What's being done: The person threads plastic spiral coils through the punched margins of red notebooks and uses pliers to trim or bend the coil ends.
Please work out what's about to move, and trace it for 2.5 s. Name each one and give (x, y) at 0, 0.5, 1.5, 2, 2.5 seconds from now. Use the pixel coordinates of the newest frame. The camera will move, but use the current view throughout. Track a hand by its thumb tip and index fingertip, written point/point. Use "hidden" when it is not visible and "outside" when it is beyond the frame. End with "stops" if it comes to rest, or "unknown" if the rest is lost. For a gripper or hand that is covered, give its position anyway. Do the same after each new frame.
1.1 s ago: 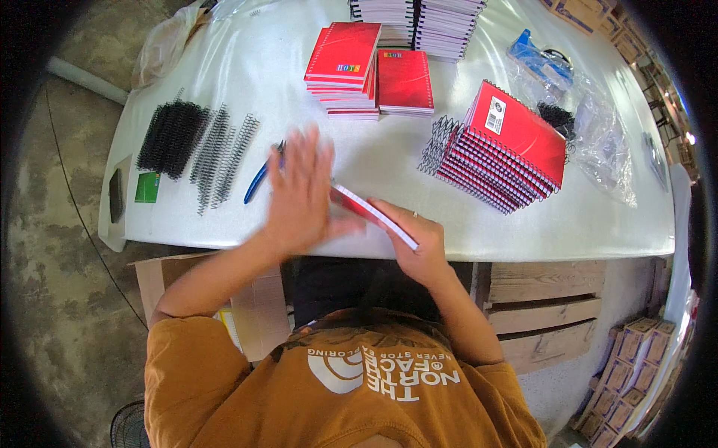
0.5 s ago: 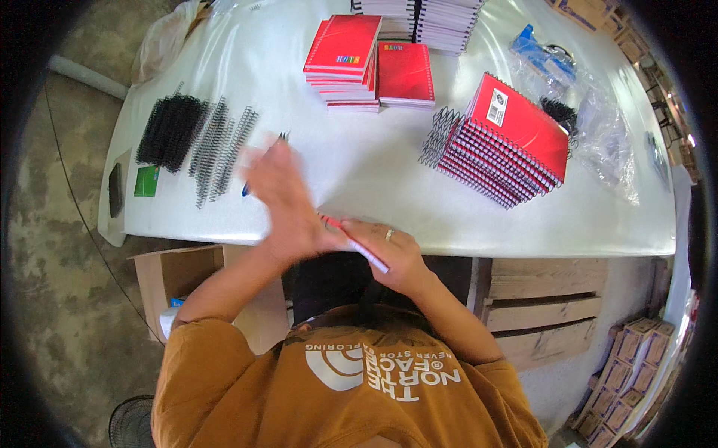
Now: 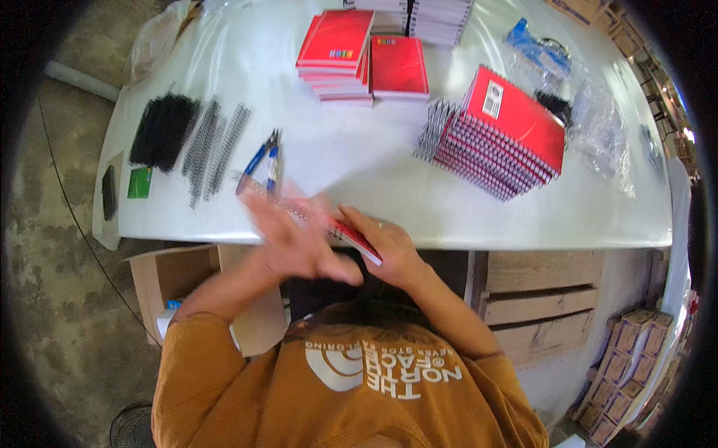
red notebook: (346, 235) (334, 211) (336, 205) (347, 205) (350, 207)
black spiral coil: (289, 208) (307, 190) (317, 190) (319, 194) (322, 201)
left hand: (362, 280)/(332, 214) (362, 277)/(339, 210) (358, 255)/(349, 210) (374, 224)/(381, 203) (377, 211)/(385, 177)
right hand: (357, 240)/(345, 202) (347, 231)/(349, 184) (343, 224)/(335, 192) (350, 214)/(348, 194) (363, 216)/(359, 191)

